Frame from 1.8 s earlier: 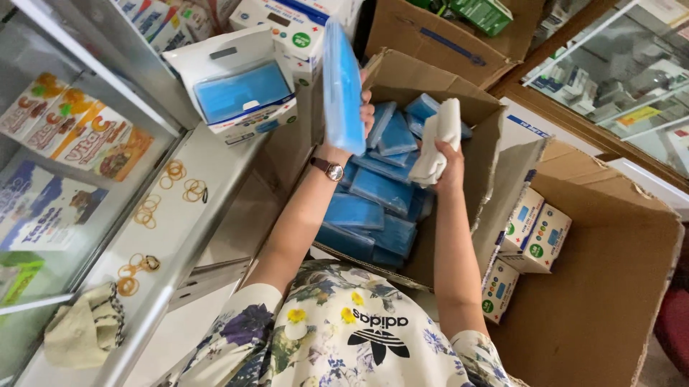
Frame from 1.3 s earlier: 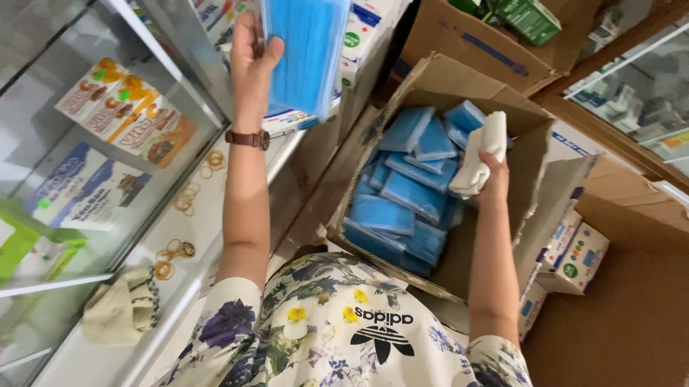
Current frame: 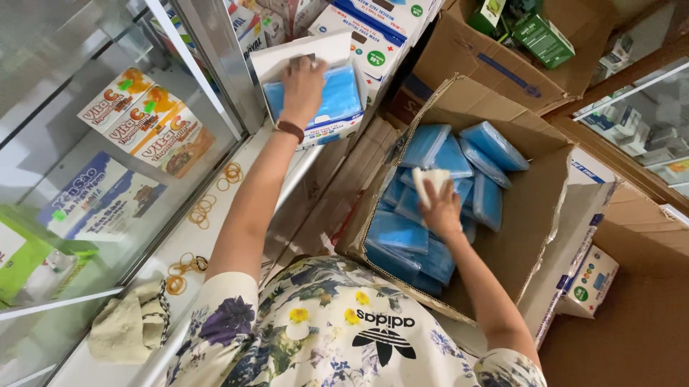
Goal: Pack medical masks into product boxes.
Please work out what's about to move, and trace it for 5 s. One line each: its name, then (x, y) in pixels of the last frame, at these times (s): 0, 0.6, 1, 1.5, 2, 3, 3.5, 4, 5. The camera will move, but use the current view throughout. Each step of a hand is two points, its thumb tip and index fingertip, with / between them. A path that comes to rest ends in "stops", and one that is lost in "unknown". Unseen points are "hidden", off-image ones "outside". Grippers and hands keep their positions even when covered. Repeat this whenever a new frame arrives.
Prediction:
blue face mask pack: (320, 97) (312, 99) (310, 99) (302, 101) (314, 108) (314, 108) hidden hidden hidden
white wiping cloth: (432, 185) (408, 224) (404, 229) stops
white and blue face mask box: (315, 102) (315, 102) (315, 102) (302, 105) (311, 101) (309, 118) stops
left hand: (323, 80)/(324, 65) (338, 95)/(340, 83) (327, 100)/(328, 84) (333, 96)/(329, 74) (302, 86)/(294, 69) (333, 144)/(321, 114) (322, 161)/(326, 138) (290, 144)/(280, 124) (286, 139)/(284, 130)
right hand: (420, 202)/(426, 179) (397, 218)/(403, 197) (389, 120)/(394, 108) (351, 94)/(355, 73) (348, 108)/(344, 93) (342, 97)/(352, 78) (349, 122)/(350, 98) (349, 121)/(349, 99) (349, 126)/(343, 105)

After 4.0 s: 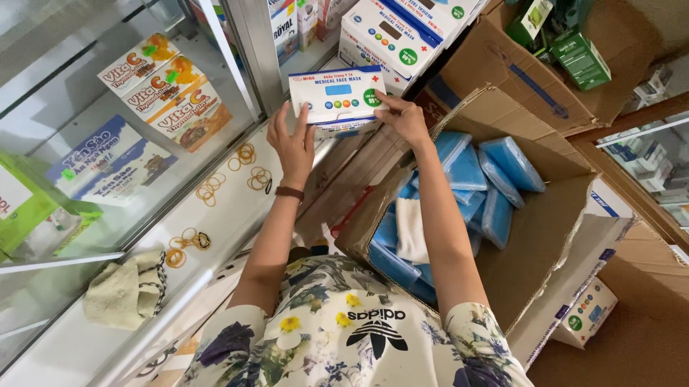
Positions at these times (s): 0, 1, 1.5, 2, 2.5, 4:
white and blue face mask box: (338, 100) (339, 101) (342, 102) (404, 111) hidden (515, 330)
left hand: (313, 128)/(307, 106) (310, 122)/(310, 112) (308, 129)/(312, 122) (359, 138)/(356, 118) (483, 249)/(498, 236) (494, 355)/(530, 343)
right hand: (374, 114)/(377, 92) (374, 119)/(371, 97) (371, 126)/(334, 77) (413, 153)/(420, 101) unknown

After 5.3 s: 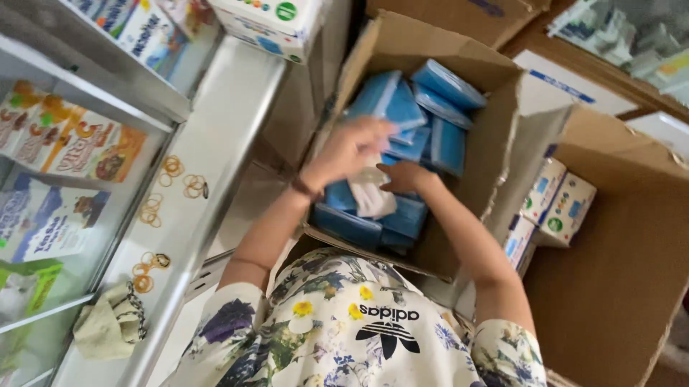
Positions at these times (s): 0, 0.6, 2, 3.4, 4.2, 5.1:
white wiping cloth: (371, 193) (364, 167) (480, 144) (482, 124) (416, 107) (478, 110)
white and blue face mask box: (269, 15) outside hidden (429, 113) (449, 116) (423, 112)
left hand: (383, 145)/(392, 130) (295, 36)/outside unknown
right hand: (383, 191)/(378, 170) (351, 189)/(366, 148) (489, 147)/(478, 138) (464, 145)/(489, 119) (398, 130)/(402, 99) (478, 113)/(489, 98)

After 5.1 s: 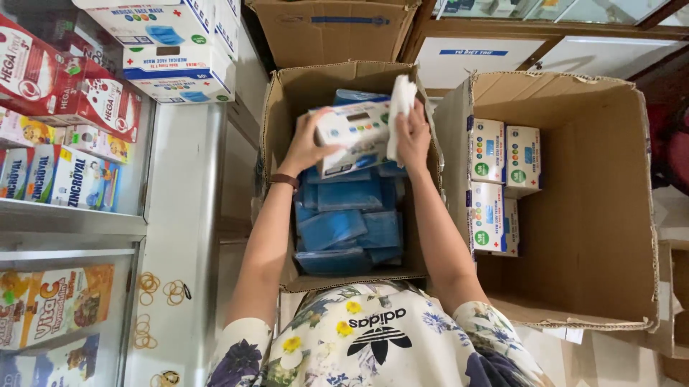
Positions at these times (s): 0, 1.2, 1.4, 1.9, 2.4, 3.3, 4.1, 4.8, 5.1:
white wiping cloth: (401, 113) (372, 109) (420, 105) (385, 115) (370, 117) (316, 173) (365, 147) (385, 132) (389, 145)
white and blue face mask box: (355, 135) (324, 116) (320, 122) (320, 135) (341, 163) (300, 140) (335, 193) (311, 124) (313, 119)
left hand: (339, 154)/(328, 109) (290, 126)/(284, 104) (270, 126)/(271, 97) (263, 134)/(271, 93) (298, 120)/(307, 104) (282, 122)/(310, 115) (329, 180)/(329, 111) (286, 121)/(285, 97) (283, 116)/(268, 109)
right hand: (401, 116)/(405, 99) (372, 130)/(375, 109) (416, 117)/(422, 97) (383, 126)/(381, 110) (363, 146)/(362, 135) (322, 200)/(309, 177) (368, 154)/(359, 148) (380, 124)/(386, 118) (373, 146)/(380, 123)

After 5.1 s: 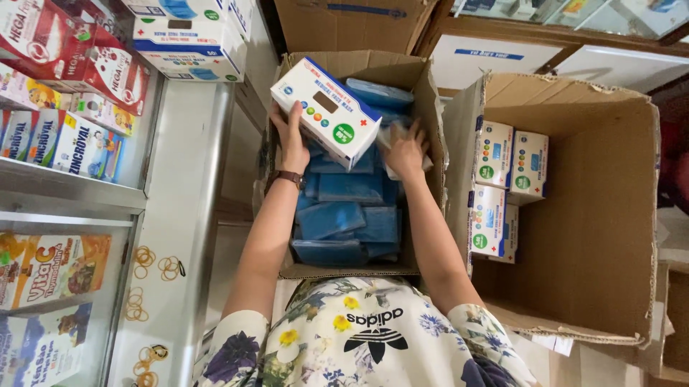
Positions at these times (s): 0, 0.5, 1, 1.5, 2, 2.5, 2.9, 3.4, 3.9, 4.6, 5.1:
white wiping cloth: (401, 145) (393, 178) stops
white and blue face mask box: (326, 112) (333, 109) (354, 116) (362, 126) (353, 126) (355, 129) (353, 130) (346, 127) (331, 133) (187, 138) (189, 142)
left hand: (296, 106)/(281, 98) (281, 109)/(283, 97) (301, 109)/(299, 100) (340, 124)/(313, 100) (302, 108)/(283, 88) (312, 115)/(297, 84) (307, 128)/(318, 89) (287, 128)/(290, 86) (269, 140)/(260, 94) (147, 166)/(105, 140) (163, 163)/(135, 150)
right hand: (384, 145)/(394, 121) (377, 140)/(382, 104) (395, 121)/(390, 115) (413, 115)/(403, 119) (411, 115)/(402, 118) (404, 115)/(397, 120) (373, 133)/(415, 102) (414, 117)/(399, 109) (410, 112)/(376, 108) (376, 128)/(363, 126) (372, 133)/(361, 130)

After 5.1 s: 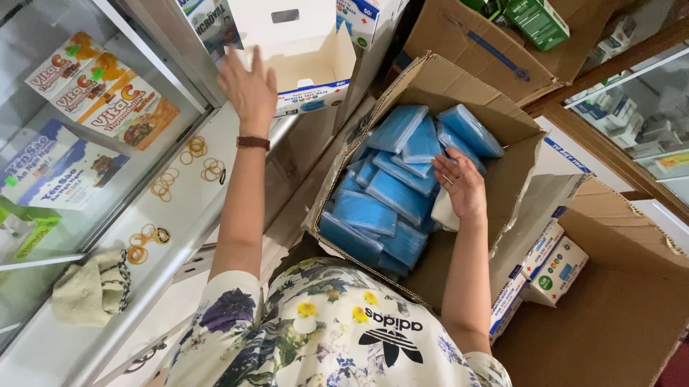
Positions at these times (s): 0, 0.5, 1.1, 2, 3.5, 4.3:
white wiping cloth: (445, 210) (445, 210) (450, 190) (459, 163) (408, 167) (445, 147)
white and blue face mask box: (301, 70) (297, 56) (292, 63) stops
left hand: (268, 74)/(254, 48) (304, 86)/(297, 71) (384, 78)/(386, 53) (430, 141)/(433, 138) (427, 129)/(463, 146) (433, 144)/(438, 146)
right hand: (463, 160)/(450, 151) (459, 158)/(449, 150) (429, 186)/(463, 171) (463, 175)/(476, 155) (407, 176)/(431, 149) (460, 165)/(479, 148)

